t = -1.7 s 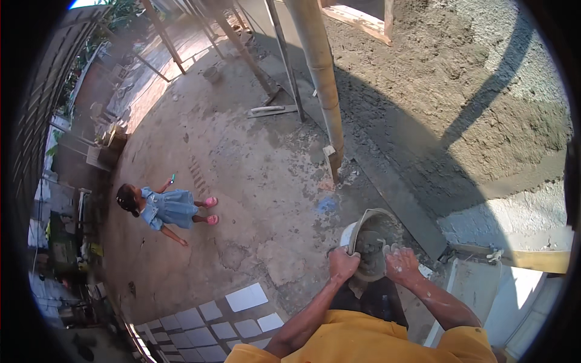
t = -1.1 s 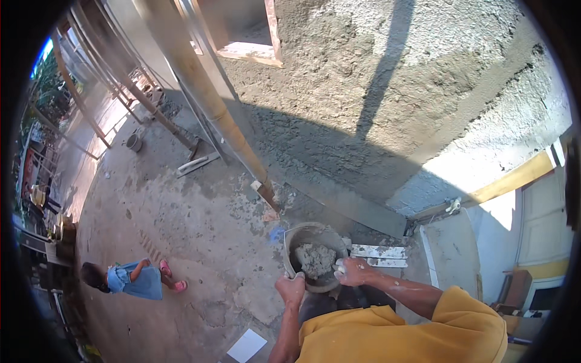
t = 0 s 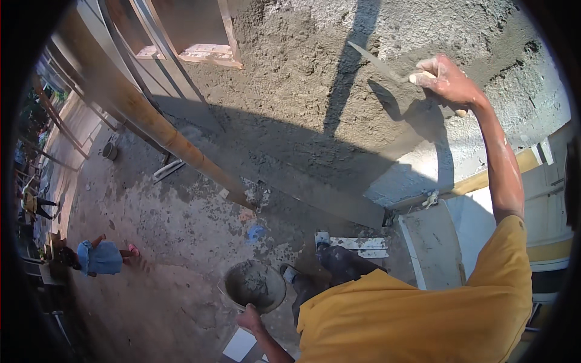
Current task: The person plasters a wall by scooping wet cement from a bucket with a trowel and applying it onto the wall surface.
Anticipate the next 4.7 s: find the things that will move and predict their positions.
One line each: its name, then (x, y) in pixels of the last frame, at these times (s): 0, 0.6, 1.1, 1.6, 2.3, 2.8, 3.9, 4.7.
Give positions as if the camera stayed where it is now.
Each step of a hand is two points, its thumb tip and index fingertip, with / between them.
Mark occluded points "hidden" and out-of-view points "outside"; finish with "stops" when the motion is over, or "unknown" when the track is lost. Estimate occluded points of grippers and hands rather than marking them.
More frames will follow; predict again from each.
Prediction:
white cement-stained bucket: (253, 286) (292, 246) (293, 256) (276, 260) (250, 286) (299, 246) (278, 262) (246, 313)
wooden-handled trowel: (402, 79) (309, 226) (304, 266) (312, 254) (438, 69) (339, 219) (300, 263) outside
left hand: (251, 304)/(247, 304) (279, 258)/(274, 259) (278, 270)/(275, 271) (264, 281)/(263, 278) (247, 308)/(242, 307) (285, 264)/(281, 268) (261, 282)/(261, 280) (252, 331)/(254, 336)
right hand: (412, 86)/(420, 88) (323, 242)/(320, 236) (311, 276)/(315, 267) (324, 264)/(327, 252) (448, 66)/(449, 77) (356, 223)/(353, 215) (308, 272)/(313, 262) outside

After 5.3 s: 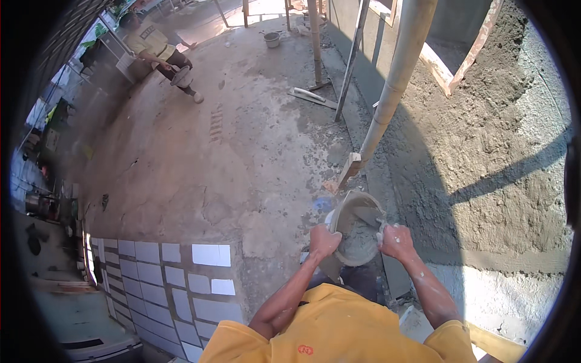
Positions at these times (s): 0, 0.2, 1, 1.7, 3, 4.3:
white cement-stained bucket: (356, 228) (366, 227) (343, 241) (328, 232) (355, 231) (346, 232)
wooden-handled trowel: (379, 222) (371, 237) (343, 254) (370, 242) (364, 231) (351, 247)
left hand: (337, 234)/(331, 234) (349, 230)/(345, 224) (321, 240)/(319, 236) (304, 235)/(302, 234) (336, 234)/(330, 231) (333, 236)/(330, 231)
right hand: (383, 240)/(386, 236) (373, 248)/(374, 245) (340, 263)/(349, 259) (371, 255)/(379, 254) (363, 250)/(366, 246) (349, 254)/(354, 254)

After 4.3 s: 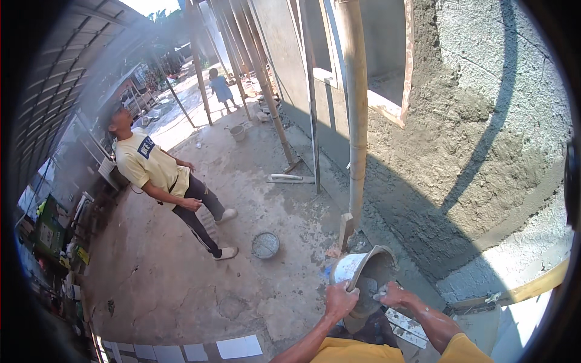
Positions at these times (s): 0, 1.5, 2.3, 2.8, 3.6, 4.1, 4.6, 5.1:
white cement-stained bucket: (365, 280) (304, 298) (416, 257) (393, 258) (370, 262) (347, 278) (302, 307) (356, 283)
wooden-handled trowel: (375, 291) (487, 152) (408, 276) (393, 272) (358, 279) (408, 266) (491, 209) (505, 217)
left hand: (355, 287)/(350, 284) (294, 315)/(288, 311) (402, 254)/(397, 253) (382, 250)/(382, 240) (337, 266)/(340, 256) (324, 282)/(324, 279) (284, 312)/(278, 308) (335, 287)/(332, 286)
right hand: (376, 297)/(380, 296) (491, 150)/(494, 161) (408, 288)/(410, 285) (398, 282)/(402, 279) (360, 289)/(362, 287) (412, 281)/(420, 272) (510, 207)/(508, 211) (509, 218)/(514, 224)

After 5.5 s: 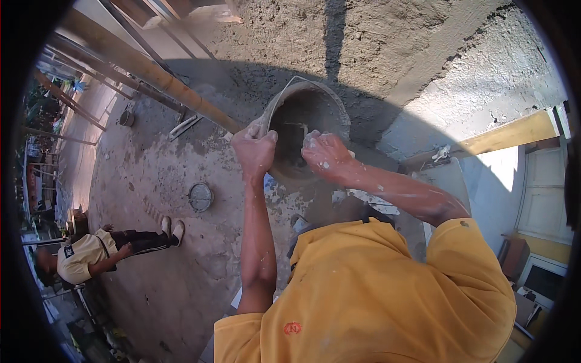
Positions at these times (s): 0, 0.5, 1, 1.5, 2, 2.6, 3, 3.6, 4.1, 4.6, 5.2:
white cement-stained bucket: (303, 125) (268, 134) (254, 149) (261, 145) (266, 152) (291, 153) (305, 140) (293, 161) (298, 163) (237, 236) (265, 238)
wooden-handled trowel: (305, 130) (276, 141) (272, 161) (276, 133) (305, 136) (313, 127) (330, 144) (291, 179) (345, 152) (330, 184) (415, 110)
left hand: (267, 135)/(266, 124) (237, 138)/(235, 121) (222, 152)/(221, 140) (229, 151)/(228, 133) (239, 154)/(239, 141) (266, 147)/(268, 132) (281, 149)/(285, 129) (267, 177)/(267, 162) (270, 176)/(267, 166) (225, 250)/(220, 247) (249, 256)/(245, 255)
right hand: (316, 157)/(317, 152) (298, 176)/(297, 165) (282, 167)/(285, 163) (285, 159)/(288, 157) (304, 172)/(309, 166) (302, 154)/(308, 154) (333, 154)/(340, 150) (298, 179)/(304, 187) (348, 167)/(356, 172) (347, 184)/(351, 174) (418, 116)/(425, 116)

